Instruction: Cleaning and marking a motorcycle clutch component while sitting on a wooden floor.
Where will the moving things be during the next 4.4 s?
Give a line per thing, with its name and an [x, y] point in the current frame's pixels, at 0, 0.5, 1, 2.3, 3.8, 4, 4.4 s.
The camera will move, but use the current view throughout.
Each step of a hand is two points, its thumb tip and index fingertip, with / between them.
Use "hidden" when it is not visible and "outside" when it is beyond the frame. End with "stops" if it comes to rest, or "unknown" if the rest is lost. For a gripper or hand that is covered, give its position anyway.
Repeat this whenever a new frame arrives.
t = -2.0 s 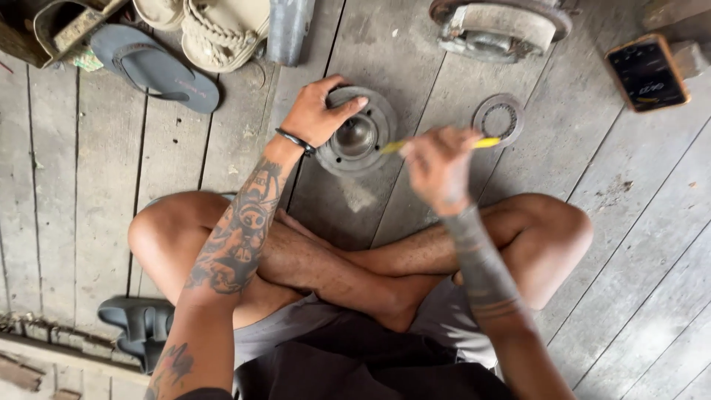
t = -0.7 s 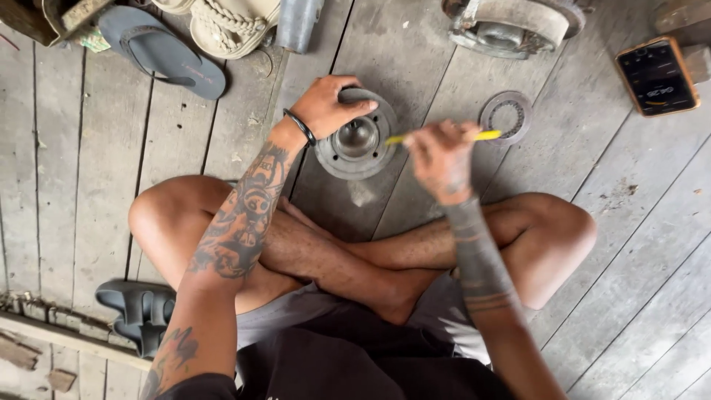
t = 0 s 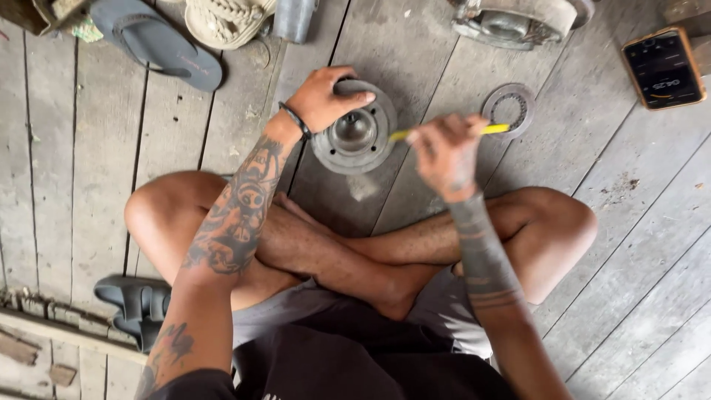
round finned metal engine part: [354, 128] [354, 134] [362, 125] [361, 129] [363, 132] [364, 138] [368, 133]
yellow toothbrush: [450, 132] [452, 133] [410, 168] [414, 158] [413, 135] [430, 157] [419, 140]
left hand: [370, 102]/[361, 93] [371, 104]/[362, 95] [369, 92]/[357, 88] [367, 98]/[356, 91] [355, 73]/[355, 104] stops
right hand: [404, 135]/[409, 137] [412, 131]/[417, 133] [405, 163]/[399, 154] [413, 158]/[403, 148] [411, 136]/[400, 131] [417, 138]/[407, 134] [415, 135]/[404, 129]

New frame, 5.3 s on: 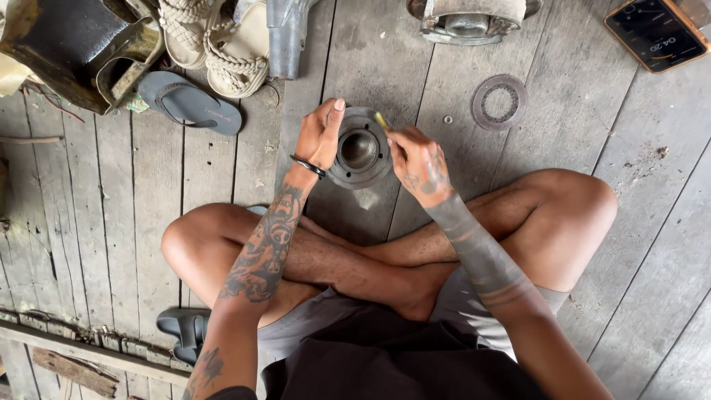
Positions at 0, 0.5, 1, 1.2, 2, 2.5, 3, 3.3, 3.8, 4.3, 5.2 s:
yellow toothbrush: [398, 142] [397, 144] [399, 137] [422, 140] [435, 151] [428, 169] [409, 174] [405, 147] [401, 176] [404, 152] [404, 157]
left hand: [337, 103]/[339, 129] [336, 104]/[345, 122] [328, 99]/[350, 105] [321, 97]/[341, 106] [322, 133]/[308, 131] [336, 152]/[329, 118] [358, 143]/[345, 104] [357, 141]/[346, 101] stops
right hand: [394, 143]/[386, 140] [393, 143]/[383, 140] [397, 133]/[389, 128] [419, 138]/[414, 135] [427, 147]/[424, 140] [415, 162]/[411, 153] [404, 171]/[398, 155] [396, 149]/[388, 135] [393, 168]/[386, 161] [396, 154]/[388, 141] [394, 153]/[387, 144]

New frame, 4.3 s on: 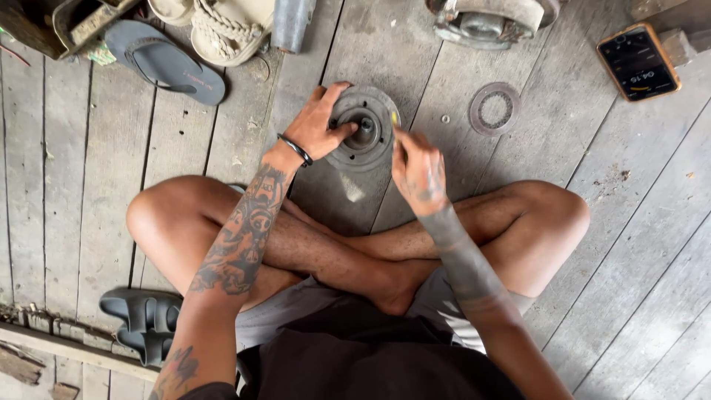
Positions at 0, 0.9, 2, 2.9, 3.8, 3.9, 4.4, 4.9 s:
yellow toothbrush: [407, 148] [405, 153] [442, 154] [425, 157] [422, 162] [434, 152] [426, 169] [407, 169]
left hand: [355, 128]/[349, 87] [354, 124]/[347, 84] [351, 129]/[352, 86] [352, 128]/[348, 87] [353, 130]/[346, 91] [354, 129]/[344, 92] [354, 133]/[337, 87] [362, 103]/[350, 89]
right hand: [398, 148]/[391, 134] [396, 147]/[388, 137] [417, 153]/[406, 146] [394, 157]/[393, 157] [394, 155]/[394, 153] [408, 139]/[408, 136] [420, 166]/[414, 150] [398, 162]/[392, 151]

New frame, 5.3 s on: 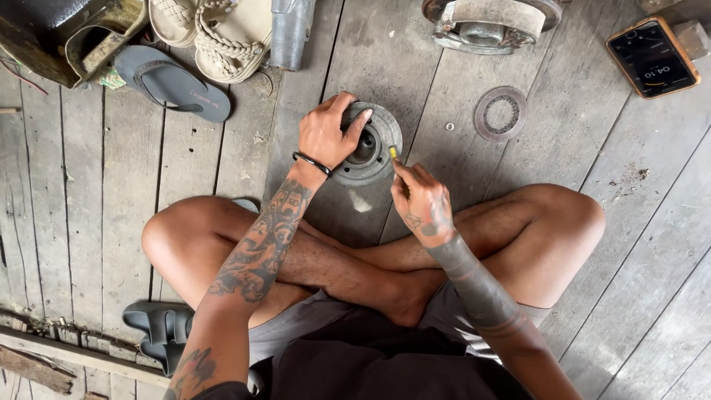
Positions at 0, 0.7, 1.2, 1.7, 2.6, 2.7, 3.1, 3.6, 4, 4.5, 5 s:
round finned metal engine part: [363, 144] [364, 147] [364, 148] [363, 152] [375, 148] [372, 144] [373, 148] [371, 148] [373, 150] [377, 154] [378, 154]
yellow toothbrush: [405, 180] [411, 179] [411, 178] [406, 149] [417, 169] [416, 169] [428, 156] [438, 138] [417, 129] [414, 139] [419, 132]
left hand: [366, 115]/[354, 103] [370, 115]/[355, 105] [370, 120]/[357, 108] [371, 112]/[370, 115] [354, 116]/[343, 108] [350, 118]/[344, 112] [354, 116]/[354, 108] [340, 109]/[351, 122] [340, 104]/[359, 116] [348, 114]/[353, 138] [351, 114]/[362, 123]
right hand: [398, 172]/[392, 160] [404, 168]/[396, 156] [405, 171]/[395, 161] [398, 144]/[386, 134] [413, 164]/[403, 153] [413, 164]/[403, 154] [419, 148]/[408, 139] [414, 131]/[399, 128] [396, 124]/[379, 123] [392, 131]/[376, 132] [394, 131]/[378, 128]

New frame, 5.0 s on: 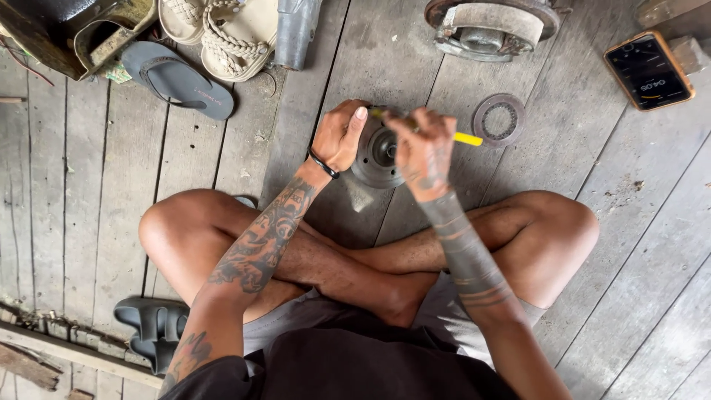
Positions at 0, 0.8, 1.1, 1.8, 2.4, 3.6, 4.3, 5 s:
yellow toothbrush: [425, 127] [426, 127] [430, 126] [430, 131] [431, 133] [430, 132] [434, 130] [444, 133]
left hand: [358, 106]/[368, 115] [365, 114]/[379, 99] [363, 122]/[377, 102] [362, 126]/[372, 110] [361, 119]/[372, 111] [373, 114]/[369, 110] [371, 111]/[370, 106] [361, 109]/[379, 111]
right hand: [400, 124]/[385, 121] [422, 120]/[414, 108] [424, 119]/[415, 113] [424, 123]/[414, 119] [424, 124]/[415, 120] [421, 125]/[415, 120] [426, 122]/[417, 115] [416, 123]/[412, 119]

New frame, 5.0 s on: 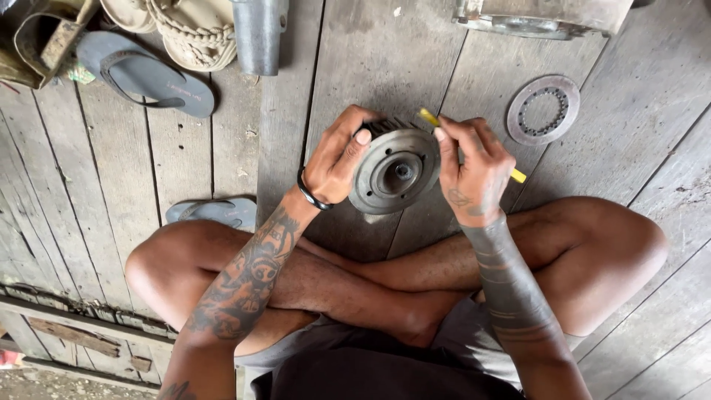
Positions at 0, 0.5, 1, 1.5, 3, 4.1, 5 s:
round finned metal engine part: [394, 167] [393, 167] [387, 166] [387, 165] [380, 113] [376, 150] [376, 148]
yellow toothbrush: [473, 146] [421, 171] [448, 146] [442, 147] [496, 179] [464, 178] [463, 135]
left hand: [361, 131]/[386, 121] [351, 126]/[385, 117] [341, 124]/[383, 117] [339, 123]/[385, 116] [325, 136]/[315, 107] [368, 168]/[331, 120] [362, 158]/[332, 108]
right hand: [435, 133]/[430, 126] [394, 158]/[387, 155] [411, 146]/[399, 141] [397, 150]/[390, 153] [468, 166]/[467, 157] [429, 176]/[429, 173] [481, 110]/[487, 103]

